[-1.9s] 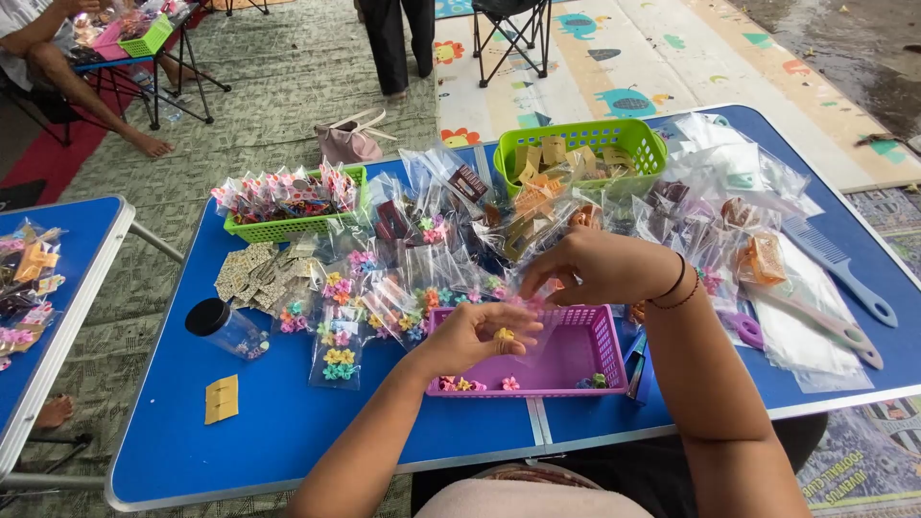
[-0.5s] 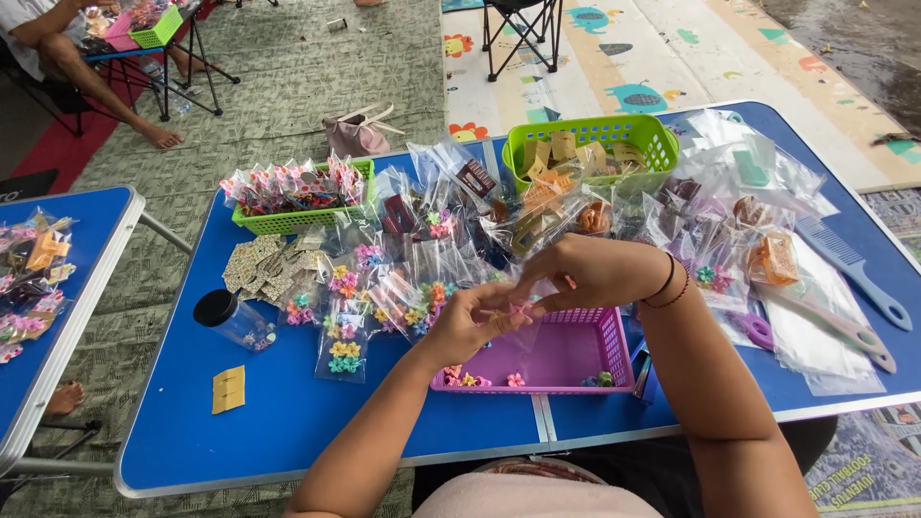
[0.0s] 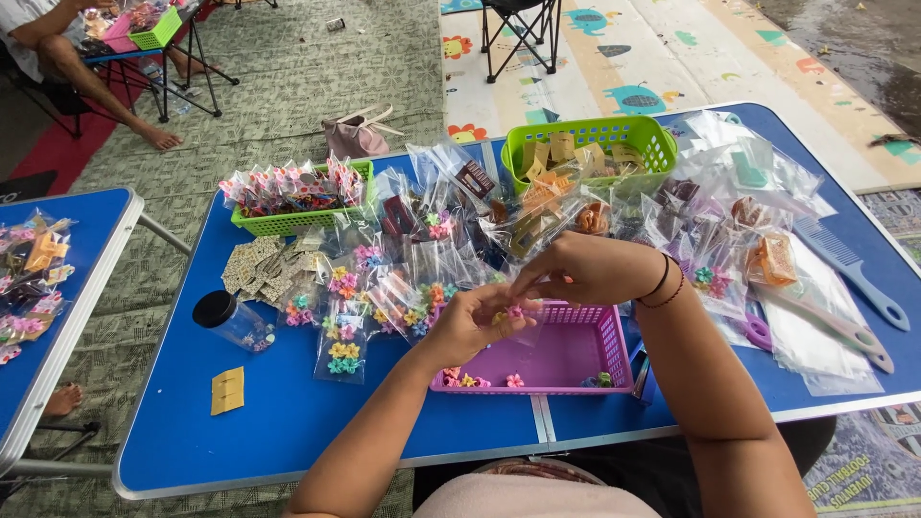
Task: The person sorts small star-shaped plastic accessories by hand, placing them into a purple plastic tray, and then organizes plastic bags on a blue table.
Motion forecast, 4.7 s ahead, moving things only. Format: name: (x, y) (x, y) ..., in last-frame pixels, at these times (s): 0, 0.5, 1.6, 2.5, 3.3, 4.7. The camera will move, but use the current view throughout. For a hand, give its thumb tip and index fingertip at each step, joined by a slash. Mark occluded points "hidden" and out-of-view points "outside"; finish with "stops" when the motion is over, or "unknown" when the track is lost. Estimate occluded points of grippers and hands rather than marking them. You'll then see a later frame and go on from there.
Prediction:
clear plastic bag with flower clips: (514, 312) (508, 302) (512, 307) (495, 285) (476, 266) (523, 302)
pink flower clip: (515, 311) (511, 297) (518, 310) (512, 295) (486, 266) (526, 323)
left hand: (532, 324)/(537, 299) (519, 312)/(523, 283) (522, 313)/(527, 282) (506, 300)/(506, 260) (481, 271)/(470, 238) (527, 331)/(541, 299)
right hand: (528, 296)/(507, 298) (527, 276)/(508, 284) (519, 299)/(505, 292) (519, 254)/(499, 238) (500, 361)/(486, 353) (531, 263)/(529, 266)

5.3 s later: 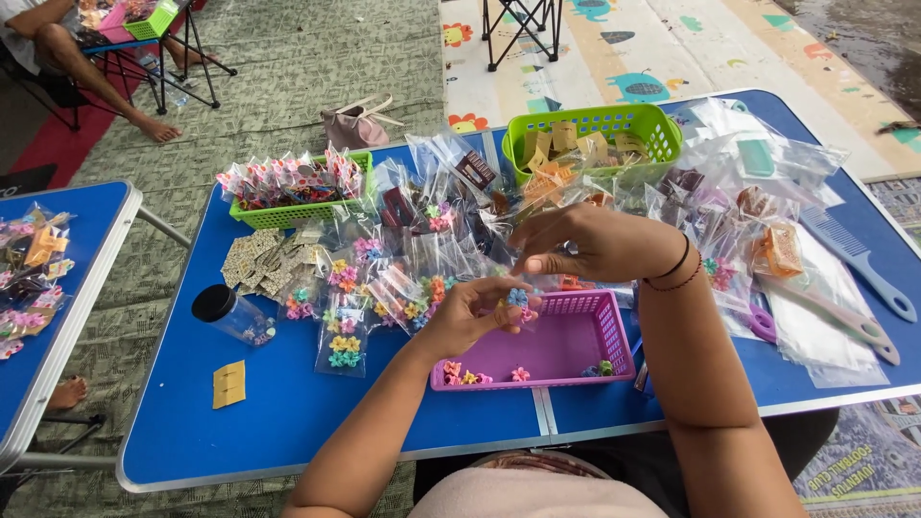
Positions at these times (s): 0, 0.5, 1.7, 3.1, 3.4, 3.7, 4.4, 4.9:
clear plastic bag with flower clips: (520, 295) (465, 252) (522, 283) (514, 303) (511, 300) (509, 296) (503, 269) (647, 180)
pink flower clip: (527, 314) (473, 255) (518, 307) (520, 330) (519, 326) (514, 327) (515, 294) (650, 208)
blue flower clip: (517, 298) (461, 247) (509, 293) (516, 312) (513, 309) (512, 309) (502, 285) (645, 195)
coral pink flower clip: (452, 368) (452, 368) hidden (499, 290) (498, 297) (498, 296) (485, 282) (626, 184)
left hand: (522, 311)/(534, 288) (467, 258)/(464, 239) (516, 309)/(521, 281) (516, 319)/(531, 304) (514, 315)/(529, 291) (518, 319)/(533, 296) (504, 302)/(509, 271) (470, 266)/(481, 253)
right hand: (516, 263)/(514, 273) (492, 345)/(479, 339) (539, 246)/(530, 238) (517, 280)/(494, 286) (509, 286)/(493, 287) (512, 297)/(495, 290) (519, 247)/(494, 225) (697, 142)/(703, 142)

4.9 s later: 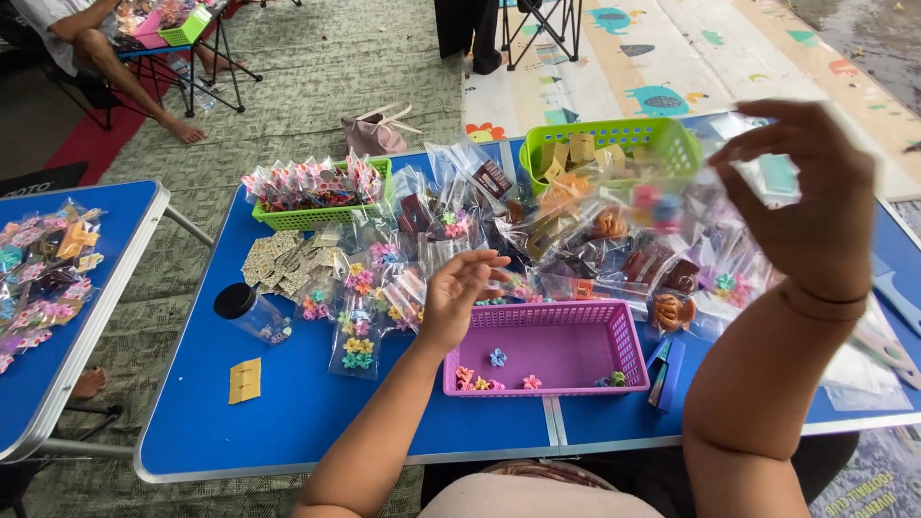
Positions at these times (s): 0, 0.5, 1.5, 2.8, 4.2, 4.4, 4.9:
clear plastic bag with flower clips: (668, 194) (666, 202) (466, 206) stops
blue flower clip: (665, 209) (667, 215) (468, 220) hidden hidden hidden hidden
coral pink flower clip: (646, 197) (647, 213) (454, 217) hidden hidden hidden hidden
small clear plastic bag: hidden hidden hidden hidden (816, 338) (810, 294) (501, 269)
left hand: (487, 273)/(498, 260) (457, 265)/(472, 290) (493, 268)/(479, 242) (507, 293)/(512, 284) (507, 296)/(512, 286) (513, 297)/(518, 292) (509, 290)/(533, 283)
right hand: (719, 157)/(724, 157) (671, 173)/(674, 144) (511, 174)/(498, 149) (741, 369)/(749, 356) (783, 339)/(787, 329) (843, 280)/(851, 286) (505, 337)/(496, 332)

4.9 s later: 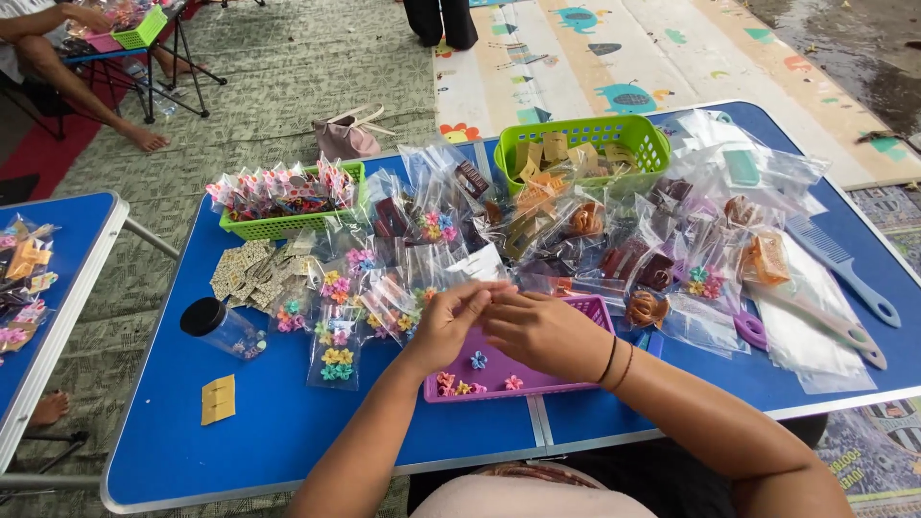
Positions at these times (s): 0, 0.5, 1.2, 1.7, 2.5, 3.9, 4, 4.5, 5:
small clear plastic bag: (479, 270) (512, 292) (507, 309) (516, 303) (522, 307) (449, 277) stops
bunch of pink and blue flower clips: hidden hidden hidden hidden (450, 386) (450, 386) (450, 386) (450, 386) (470, 392)
left hand: (488, 292)/(512, 284) (513, 325)/(515, 313) (483, 287)/(493, 283) (494, 297)/(503, 287) (504, 315)/(503, 279) (390, 255)/(407, 269) (391, 255)/(407, 267) (395, 255)/(411, 268) (400, 257)/(414, 266)
right hand: (485, 339)/(477, 335) (531, 287)/(525, 287) (539, 269)/(539, 249) (537, 269)/(533, 269) (549, 260)/(540, 261) (491, 378)/(438, 375) (483, 381)/(427, 375) (479, 365)/(448, 382) (477, 396)/(445, 407)

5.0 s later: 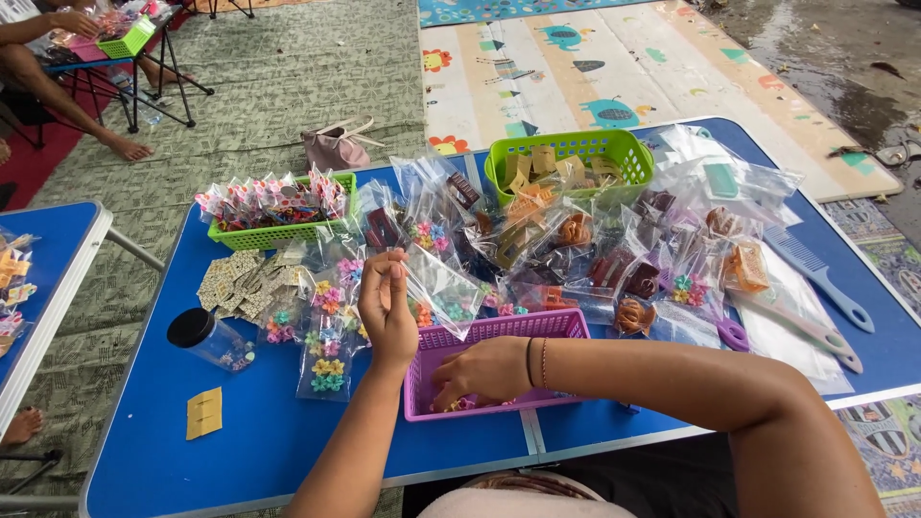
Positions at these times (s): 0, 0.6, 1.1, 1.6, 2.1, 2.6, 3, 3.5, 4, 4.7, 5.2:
small clear plastic bag: (442, 291) (444, 291) (445, 291) (449, 290) (458, 288) (487, 308) (491, 310) (494, 318) (491, 326) stops
yellow flower clip: hidden hidden (475, 371) (491, 374) (501, 370) (516, 338) (502, 277) (498, 293) (494, 308) (498, 311) (502, 313)
bunch of pink and blue flower clips: (463, 401) (468, 399) (488, 371) (513, 375) (521, 360) (536, 340) (536, 266) (528, 286) stops
left hand: (394, 267)/(408, 276) (399, 267)/(411, 271) (403, 269)/(415, 270) (412, 271)/(421, 276) (431, 281)/(440, 286) (467, 307)/(481, 315) (477, 313)/(490, 322) (480, 316)/(491, 326) (487, 323)/(494, 337) (492, 329)/(499, 344) (481, 323)/(489, 336)
right hand: (470, 405)/(438, 417) (476, 399)/(446, 408) (493, 391)/(465, 372) (497, 369)/(474, 377) (504, 376)/(491, 375) (517, 332)/(517, 351) (499, 279)/(514, 289) (498, 301)/(518, 308) (494, 312)/(505, 309) (504, 312)/(522, 311) (498, 322)/(496, 308)

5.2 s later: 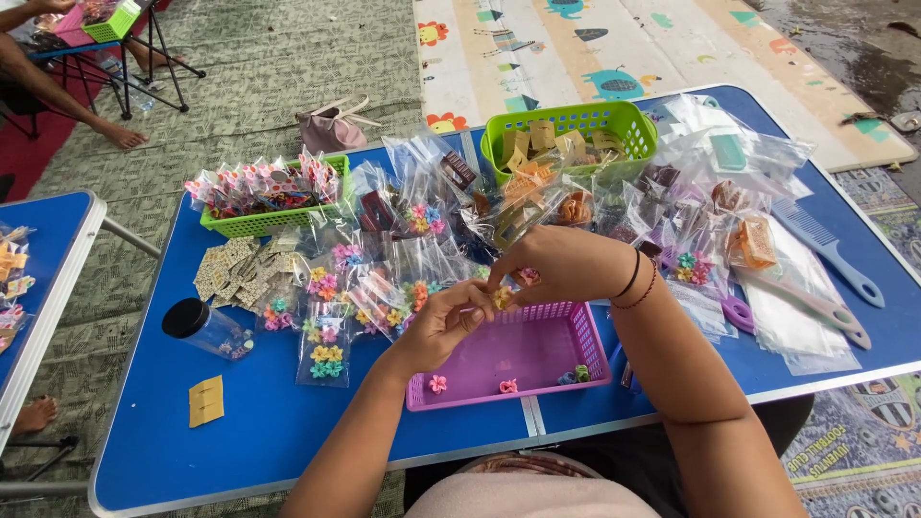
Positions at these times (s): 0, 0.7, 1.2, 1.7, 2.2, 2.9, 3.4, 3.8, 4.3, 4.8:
small clear plastic bag: (492, 317) (482, 314) (498, 302) (501, 298) (504, 295) (511, 304) (512, 306) (508, 305) (506, 298) (505, 298)
yellow flower clip: (502, 298) (475, 343) (488, 316) (490, 311) (489, 307) (496, 321) (496, 319) (494, 318) (489, 312) (490, 311)
bunch of pink and blue flower clips: (528, 276) (527, 278) (558, 253) (561, 250) (568, 234) (555, 228) (547, 234) stops
left hand: (482, 308)/(490, 321) (468, 290)/(485, 280) (494, 310)/(504, 290) (498, 316)/(506, 297) (497, 312)/(507, 290) (502, 328)/(512, 306) (503, 327)/(513, 304) (502, 324)/(514, 303) (495, 318)/(507, 299) (495, 316)/(510, 295)
right hand: (499, 307)/(496, 292) (494, 314)/(492, 310) (514, 280)/(507, 278) (516, 275)/(507, 272) (534, 262)/(529, 247) (523, 254)/(535, 247) (509, 262)/(518, 249) (508, 272)/(516, 256) (508, 260)/(516, 251) (509, 251)/(512, 249)

